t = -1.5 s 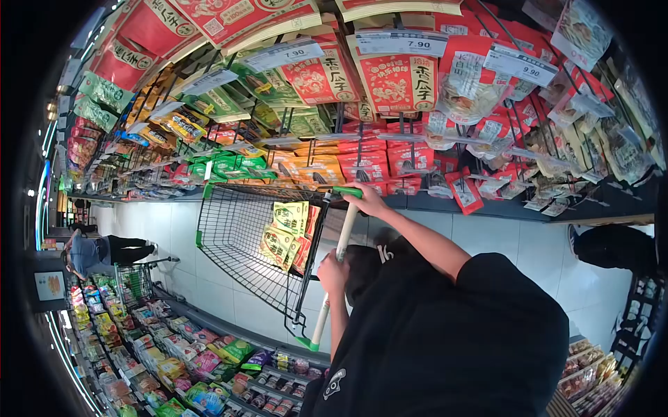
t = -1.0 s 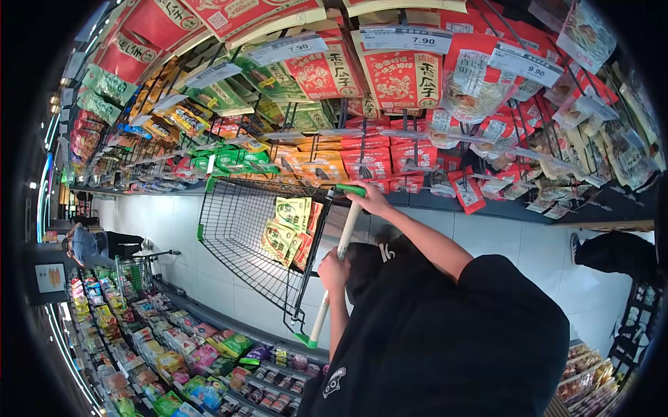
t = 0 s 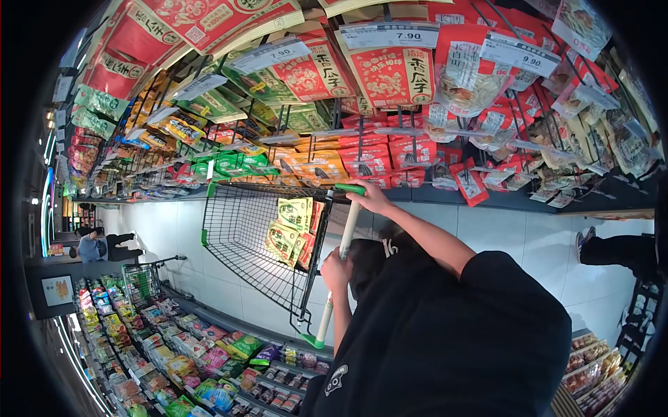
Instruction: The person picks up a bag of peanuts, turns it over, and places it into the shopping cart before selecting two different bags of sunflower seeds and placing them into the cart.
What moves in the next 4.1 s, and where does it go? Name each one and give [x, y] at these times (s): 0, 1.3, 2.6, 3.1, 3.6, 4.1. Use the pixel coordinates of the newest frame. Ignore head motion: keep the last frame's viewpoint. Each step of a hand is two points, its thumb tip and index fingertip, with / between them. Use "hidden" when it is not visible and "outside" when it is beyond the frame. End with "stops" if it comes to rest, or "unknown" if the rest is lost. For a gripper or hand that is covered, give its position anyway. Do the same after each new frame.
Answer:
wire shopping cart with green trim: [272, 246] [275, 244] [279, 242] [288, 236] [288, 237] [275, 236]
left hand: [349, 253]/[342, 253] [349, 251]/[343, 254] [356, 253]/[349, 253] [365, 251]/[358, 252] [366, 251]/[357, 253] [355, 250]/[347, 252]
right hand: [347, 196]/[345, 184] [348, 196]/[345, 184] [357, 195]/[347, 183] [365, 195]/[355, 182] [364, 194]/[355, 182] [353, 193]/[344, 182]

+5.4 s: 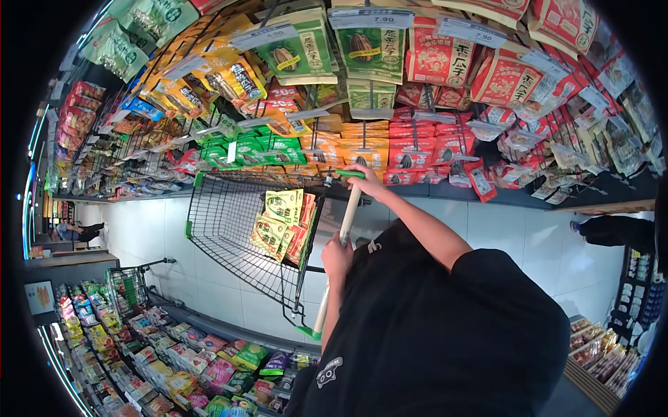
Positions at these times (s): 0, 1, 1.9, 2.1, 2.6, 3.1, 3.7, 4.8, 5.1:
wire shopping cart with green trim: [262, 236] [250, 236] stops
left hand: [349, 239]/[341, 238] [334, 239]/[328, 238] stops
right hand: [349, 179]/[344, 171] [335, 179]/[331, 170] stops

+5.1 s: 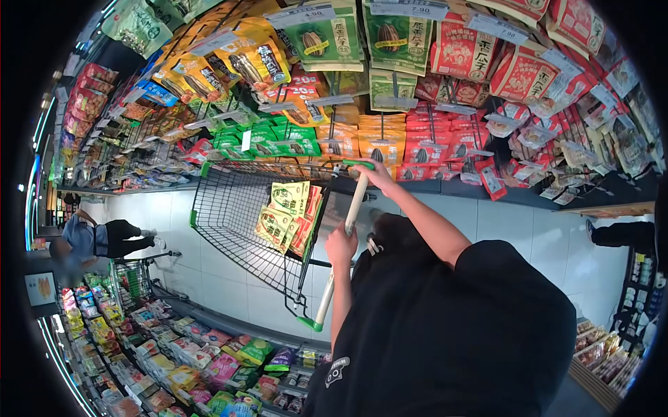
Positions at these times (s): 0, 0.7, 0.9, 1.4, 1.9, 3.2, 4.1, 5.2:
wire shopping cart with green trim: [266, 226] [256, 212] [249, 209] [238, 206] [218, 212] [185, 208] [169, 207] [159, 214]
left hand: [354, 229]/[347, 228] [341, 222]/[335, 219] [334, 219]/[328, 217] [314, 217]/[310, 213] [295, 214]/[290, 214] [238, 210]/[235, 209] [216, 208]/[214, 208] [201, 208]/[200, 209]
right hand: [356, 166]/[354, 163] [418, 219]/[420, 222] [405, 198]/[406, 201] [378, 186]/[378, 188] [364, 199]/[365, 201] [344, 204]/[344, 204] [315, 207]/[318, 206] [281, 223]/[288, 221]

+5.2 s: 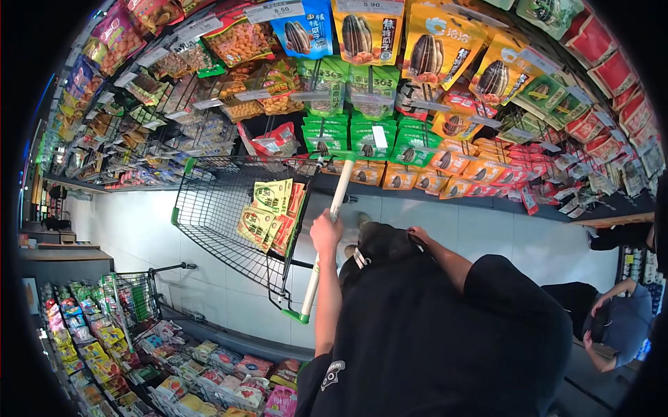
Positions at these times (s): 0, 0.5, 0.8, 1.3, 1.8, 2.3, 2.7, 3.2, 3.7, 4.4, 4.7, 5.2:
wire shopping cart with green trim: [247, 219] [242, 216] [240, 215] [235, 216] [232, 217] [228, 219] [226, 218] [222, 218] [212, 210] [197, 206] [193, 196] [193, 187]
right hand: [403, 235]/[405, 233] [401, 239]/[400, 232] [400, 238]/[400, 231] [402, 237]/[400, 230] [401, 237]/[399, 230] [401, 238]/[397, 229] [398, 238]/[395, 229] [399, 238]/[393, 229] [393, 231]/[391, 227] [380, 223]/[380, 221] [367, 213]/[368, 212] [364, 198]/[362, 196]

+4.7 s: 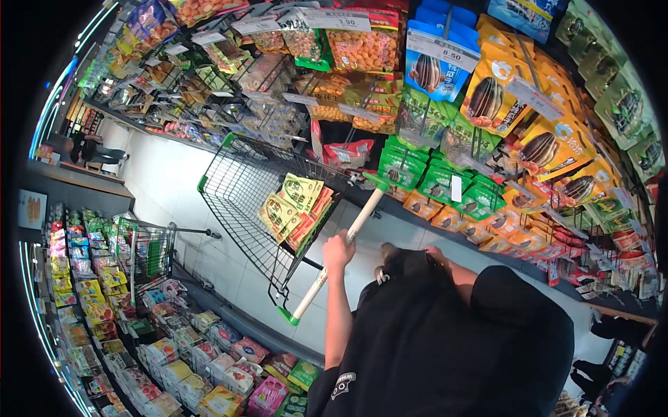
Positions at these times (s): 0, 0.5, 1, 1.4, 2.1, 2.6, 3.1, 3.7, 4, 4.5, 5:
wire shopping cart with green trim: [271, 210] [267, 206] [256, 203] [248, 201] [236, 197] [229, 192] stops
gold bag of coated peanuts: [329, 103] [329, 103] [329, 103] [329, 103] [329, 103] [332, 100] [320, 118] [299, 142] [266, 129] [279, 137] [277, 136]
left hand: [353, 239]/[347, 238] [343, 234]/[335, 232] [336, 225]/[324, 227] [322, 221]/[315, 224] [292, 207]/[288, 212] [280, 201]/[277, 207] [278, 201]/[277, 205] [290, 203]/[284, 207] [280, 185]/[275, 177] [262, 171]/[261, 167] [259, 163]/[263, 158]
right hand: [420, 255]/[420, 254] [420, 239]/[419, 236] [385, 184]/[383, 186] [342, 163]/[345, 167] [332, 125]/[347, 118] [329, 101]/[343, 97] [310, 121]/[318, 116] [293, 140]/[286, 129] [268, 116]/[268, 113] [282, 116]/[282, 116] [303, 101]/[275, 111]

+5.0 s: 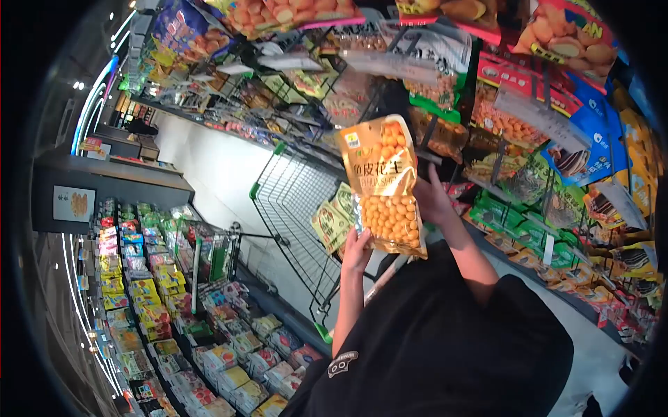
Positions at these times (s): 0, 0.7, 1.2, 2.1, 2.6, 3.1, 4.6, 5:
gold bag of coated peanuts: [384, 187] [376, 201] [387, 201] [394, 226] [415, 208] [416, 194] [420, 183] [428, 163]
left hand: [368, 228]/[369, 215] [357, 236]/[380, 224] [359, 236]/[365, 229] [372, 254]/[386, 241] [395, 237]/[391, 220] [396, 224]/[391, 210] [417, 262]/[403, 238] [410, 263]/[399, 251]
right hand: [431, 163]/[391, 169] [396, 192]/[398, 182] [402, 197]/[407, 189] [394, 210]/[374, 206] [443, 174]/[435, 172] [443, 162]/[443, 164] [433, 174]/[434, 173] [441, 159]/[442, 162]

